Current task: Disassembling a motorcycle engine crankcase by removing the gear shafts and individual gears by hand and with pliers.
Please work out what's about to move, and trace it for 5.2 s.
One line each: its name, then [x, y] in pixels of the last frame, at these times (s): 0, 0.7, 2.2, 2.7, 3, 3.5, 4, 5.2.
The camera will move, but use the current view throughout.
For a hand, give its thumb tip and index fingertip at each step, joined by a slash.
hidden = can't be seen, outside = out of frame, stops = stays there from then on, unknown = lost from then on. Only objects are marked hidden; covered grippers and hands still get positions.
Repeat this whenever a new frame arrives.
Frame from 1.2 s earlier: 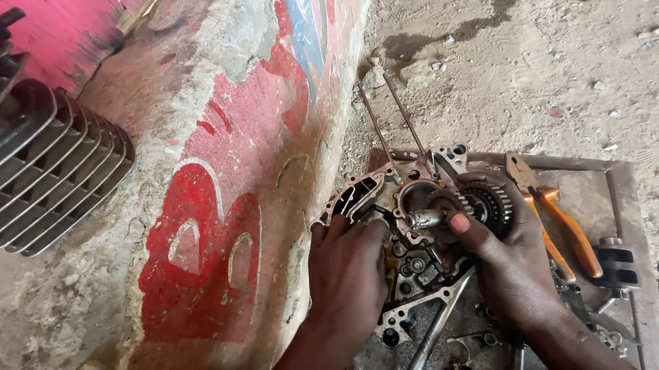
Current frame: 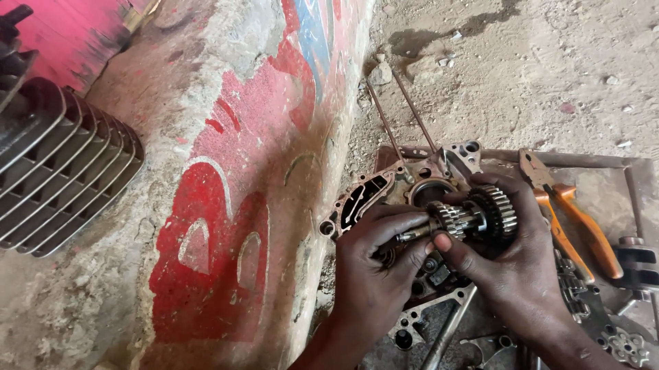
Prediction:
left hand: [431, 238]/[430, 214] [425, 238]/[427, 215] [425, 244]/[422, 223] [428, 244]/[418, 216] [432, 246]/[421, 227] [427, 246]/[422, 222] stops
right hand: [438, 237]/[473, 184] [435, 238]/[469, 187] [431, 247]/[459, 184] [438, 242]/[465, 190] stops

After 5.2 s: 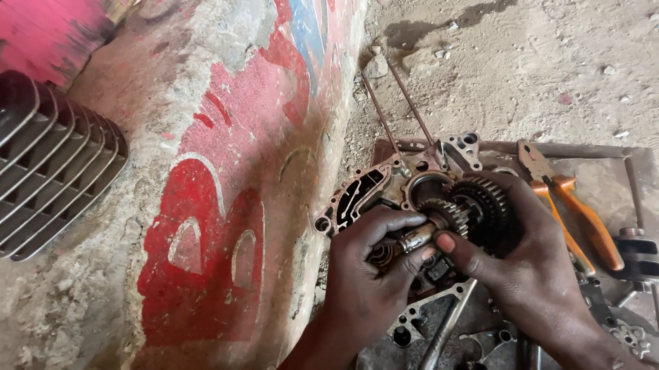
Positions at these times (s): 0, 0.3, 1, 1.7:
steel gear shaft assembly: [459, 215] [471, 208] [457, 218] [460, 221]
left hand: [433, 245]/[426, 219] [397, 225]/[395, 196] [345, 195]/[335, 206] [364, 199]/[348, 216]
right hand: [443, 239]/[462, 185] [467, 220]/[475, 172] [431, 252]/[492, 140] [436, 258]/[499, 151]

